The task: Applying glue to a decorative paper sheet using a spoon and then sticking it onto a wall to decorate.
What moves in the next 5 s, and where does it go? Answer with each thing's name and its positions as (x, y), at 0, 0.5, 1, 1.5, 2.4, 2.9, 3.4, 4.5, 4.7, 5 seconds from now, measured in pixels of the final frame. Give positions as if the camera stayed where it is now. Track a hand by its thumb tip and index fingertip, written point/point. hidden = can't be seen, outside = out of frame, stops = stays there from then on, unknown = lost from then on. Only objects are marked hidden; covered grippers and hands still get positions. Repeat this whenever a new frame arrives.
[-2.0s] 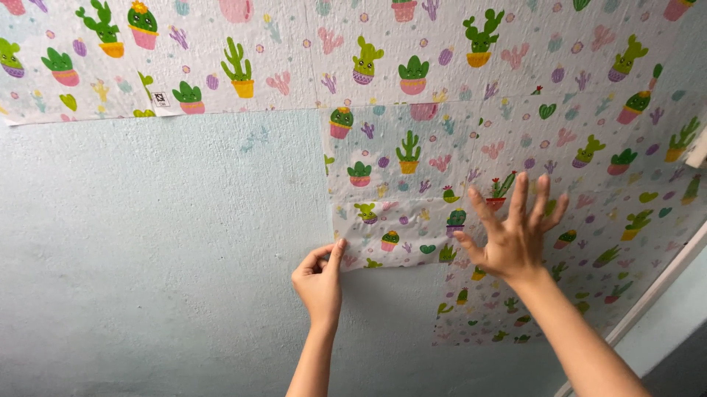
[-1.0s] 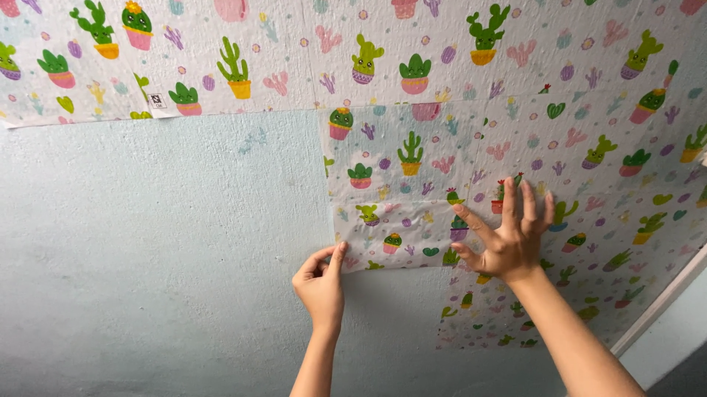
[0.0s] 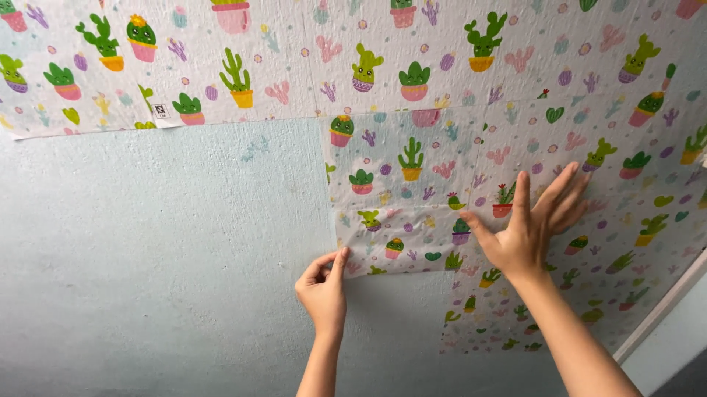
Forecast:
small cactus-print paper sheet: (402, 240) (402, 241) (402, 242) (402, 241) (403, 241) (420, 259) (420, 265) (402, 242) stops
left hand: (344, 251)/(344, 254) (344, 252)/(345, 253) (345, 251)/(344, 253) (344, 251)/(343, 256) (342, 229)/(338, 232) (386, 279)/(378, 279) (382, 278)/(375, 285) (339, 226)/(335, 229) stops
right hand: (460, 214)/(526, 174) (458, 215)/(522, 172) (466, 201)/(553, 155) (465, 204)/(543, 155) (464, 203)/(539, 155) (465, 203)/(537, 153) (471, 242)/(520, 194) (449, 248)/(519, 205) stops

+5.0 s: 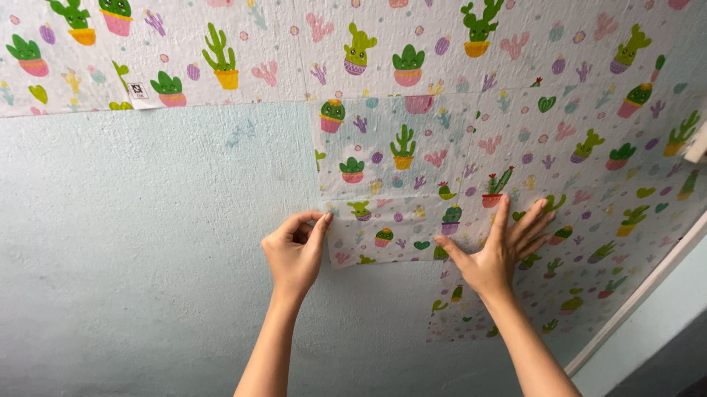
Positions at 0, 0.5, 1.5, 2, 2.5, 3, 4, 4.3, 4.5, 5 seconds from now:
small cactus-print paper sheet: (392, 230) (392, 231) (392, 229) (392, 229) (392, 228) (406, 239) (396, 236) (392, 231) stops
left hand: (327, 216)/(325, 219) (327, 216)/(325, 219) (328, 216)/(324, 217) (330, 215)/(326, 216) (328, 212)/(328, 217) (363, 253)/(358, 259) (331, 219)/(328, 229) (330, 220)/(325, 222) (330, 223)/(328, 230) (328, 217)/(326, 223)
right hand: (437, 239)/(510, 194) (438, 239)/(508, 194) (457, 193)/(528, 165) (453, 190)/(527, 160) (449, 195)/(526, 162) (449, 193)/(527, 161) (448, 189)/(526, 160) (487, 218)/(514, 213) (443, 268)/(441, 268) (430, 268)/(431, 269)

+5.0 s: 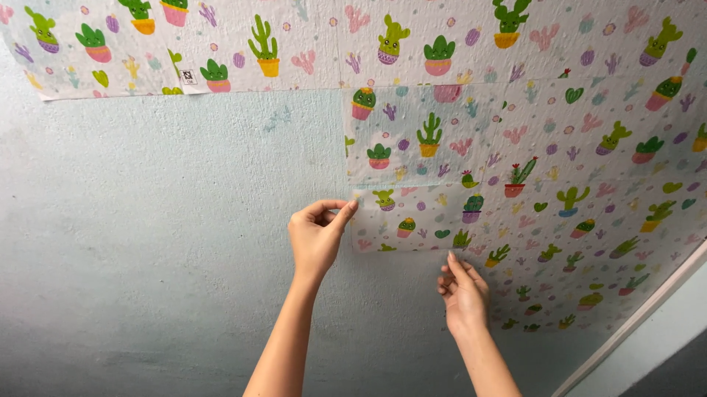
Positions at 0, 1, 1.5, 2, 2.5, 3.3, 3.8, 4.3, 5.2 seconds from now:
left hand: (354, 203)/(352, 209) (355, 196)/(353, 204) (356, 200)/(350, 203) (356, 200)/(350, 203) (357, 201)/(351, 203) (307, 205)/(313, 209) (333, 243)/(338, 246) (362, 255)/(361, 256) (358, 253)/(360, 255)
right hand: (450, 258)/(450, 260) (457, 245)/(456, 245) (421, 217)/(462, 181) (369, 227)/(399, 186) (353, 232)/(386, 188) (315, 258)/(323, 210) (429, 236)/(441, 197) (414, 235)/(415, 194) (356, 284)/(354, 241)

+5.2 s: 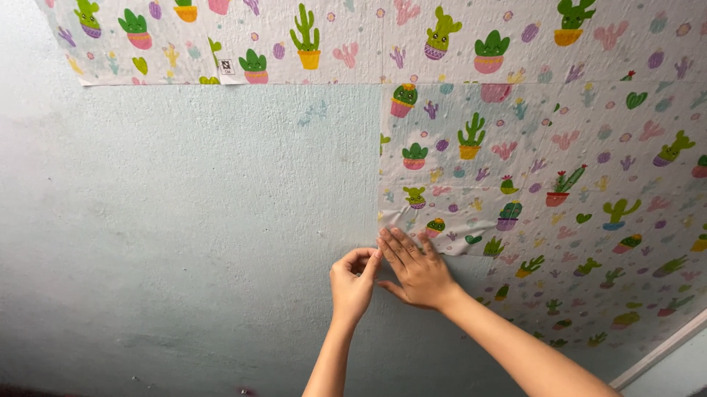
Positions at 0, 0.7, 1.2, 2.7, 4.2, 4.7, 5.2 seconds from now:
left hand: (381, 251)/(383, 254) (377, 257)/(382, 263) (383, 271)/(386, 277) (376, 260)/(380, 266) (380, 253)/(380, 256) (343, 256)/(347, 261) (322, 257)/(331, 268)
right hand: (377, 283)/(378, 240) (470, 261)/(469, 217) (475, 288)/(472, 250) (480, 275)/(475, 231) (422, 250)/(426, 205) (393, 270)/(387, 233) (360, 322)/(335, 290)

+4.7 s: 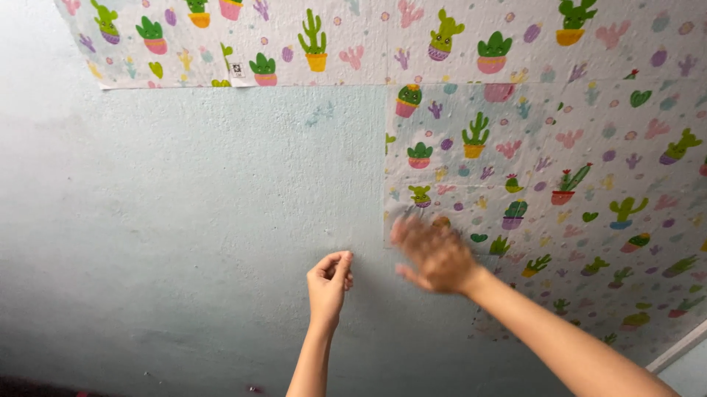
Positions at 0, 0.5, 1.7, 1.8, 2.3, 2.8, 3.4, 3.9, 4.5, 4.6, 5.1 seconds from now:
left hand: (350, 254)/(353, 259) (329, 254)/(338, 266) (375, 248)/(374, 238) (379, 252)/(376, 240) (381, 242)/(372, 230) (389, 231)/(382, 219) (395, 233)/(387, 224) (389, 199)/(375, 188) (389, 198)/(379, 194) stops
right hand: (399, 268)/(393, 231) (366, 319)/(342, 287) (429, 223)/(430, 195) stops

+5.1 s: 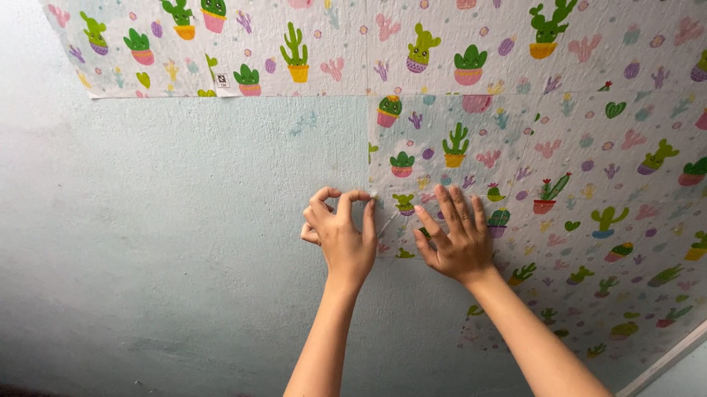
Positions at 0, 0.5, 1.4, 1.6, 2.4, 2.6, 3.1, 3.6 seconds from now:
left hand: (372, 204)/(364, 203) (381, 222)/(382, 223) (341, 246)/(326, 223) (334, 252)/(320, 228) (313, 253)/(301, 234) (305, 251)/(295, 233) (323, 243)/(340, 211) (526, 299)/(551, 260)
right hand: (416, 230)/(415, 206) (416, 230)/(415, 206) (384, 245)/(421, 208) (352, 259)/(382, 218) (319, 254)/(336, 211) (338, 220)/(377, 180) (363, 227)/(372, 196) (505, 355)/(536, 316)

